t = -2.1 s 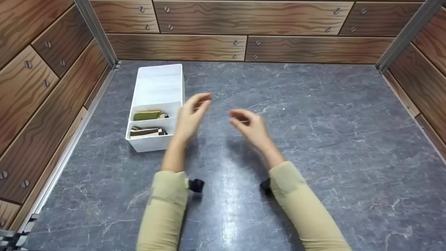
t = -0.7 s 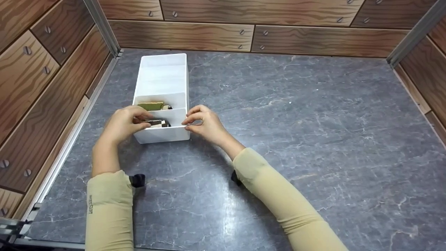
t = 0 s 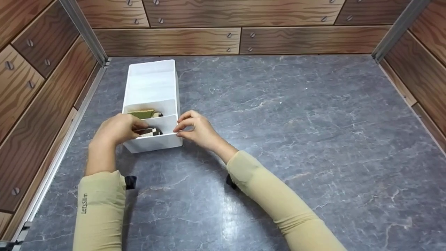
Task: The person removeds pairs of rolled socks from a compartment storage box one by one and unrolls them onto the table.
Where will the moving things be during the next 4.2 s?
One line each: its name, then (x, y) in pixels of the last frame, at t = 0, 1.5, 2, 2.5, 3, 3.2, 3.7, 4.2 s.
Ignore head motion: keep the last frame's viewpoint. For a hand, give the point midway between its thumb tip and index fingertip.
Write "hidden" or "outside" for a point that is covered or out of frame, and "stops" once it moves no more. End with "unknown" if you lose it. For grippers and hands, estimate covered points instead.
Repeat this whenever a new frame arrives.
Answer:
brown striped sock: (149, 132) (153, 133) (151, 131) (147, 128) (146, 126) (144, 124) (145, 121) (150, 124)
left hand: (154, 136) (152, 138) (149, 135) (146, 130) (144, 128) (142, 126) (143, 121) (154, 126)
right hand: (184, 136) (184, 136) (184, 137) (184, 136) (185, 134) (184, 134) (178, 126) (171, 125)

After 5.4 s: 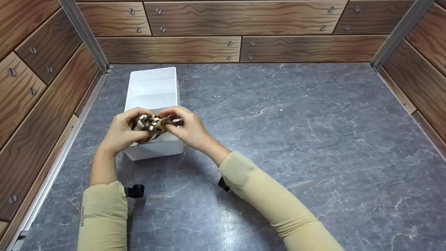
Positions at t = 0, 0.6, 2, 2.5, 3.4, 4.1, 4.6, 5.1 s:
brown striped sock: (152, 126) (176, 120) (240, 136) (241, 133) (246, 138) (244, 142) stops
left hand: (161, 128) (185, 121) (245, 136) (246, 130) (242, 140) (242, 124) (248, 129) (238, 141)
right hand: (171, 124) (194, 121) (253, 138) (255, 137) (258, 133) (262, 133) (259, 148) (260, 137)

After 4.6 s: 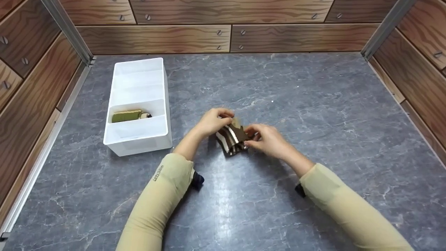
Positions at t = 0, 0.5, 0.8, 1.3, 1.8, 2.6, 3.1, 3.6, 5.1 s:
brown striped sock: (232, 137) (234, 138) (234, 138) (235, 141) (232, 147) (233, 148) (233, 150) (232, 144) (229, 138)
left hand: (239, 122) (229, 134) (228, 125) (242, 115) (243, 115) (243, 114) (248, 130) (243, 121) (238, 117)
right hand: (250, 140) (251, 130) (247, 127) (244, 136) (247, 156) (245, 160) (247, 164) (246, 163) (251, 178)

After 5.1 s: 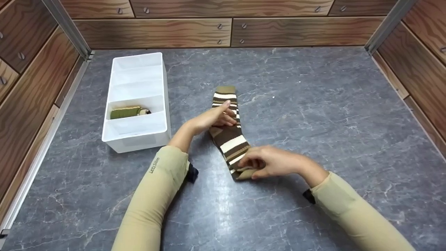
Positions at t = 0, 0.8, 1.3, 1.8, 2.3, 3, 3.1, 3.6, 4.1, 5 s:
brown striped sock: (229, 135) (230, 134) (229, 133) (229, 133) (230, 132) (231, 131) (233, 129) (256, 128) (258, 131) (250, 130)
brown striped sock: hidden hidden hidden hidden hidden (224, 143) (224, 143) (224, 143) (231, 136) (222, 132)
left hand: (238, 113) (229, 122) (219, 124) (219, 124) (224, 116) (228, 114) (230, 112) (252, 114) (243, 115) (231, 126)
right hand: (252, 175) (249, 173) (250, 145) (249, 144) (246, 139) (246, 134) (248, 132) (271, 133) (273, 135) (250, 137)

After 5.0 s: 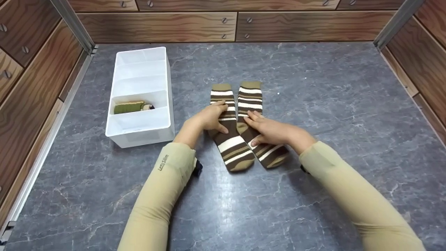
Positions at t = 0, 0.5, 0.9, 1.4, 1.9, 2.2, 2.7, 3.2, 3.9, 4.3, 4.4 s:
brown striped sock: (226, 128) (222, 127) (219, 126) (205, 126) stops
right hand: (254, 134) (250, 131) (247, 125) (232, 127) (192, 127) (179, 130) (175, 129) stops

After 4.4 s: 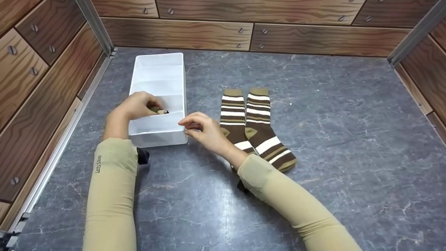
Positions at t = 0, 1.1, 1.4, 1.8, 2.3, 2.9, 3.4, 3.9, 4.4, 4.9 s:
left hand: (170, 117) (165, 110) (164, 105) (166, 112) (169, 113) (163, 113) stops
right hand: (190, 132) (193, 132) (194, 130) (209, 137) (277, 138) (259, 141) (274, 139) (262, 140) (195, 131) (189, 130)

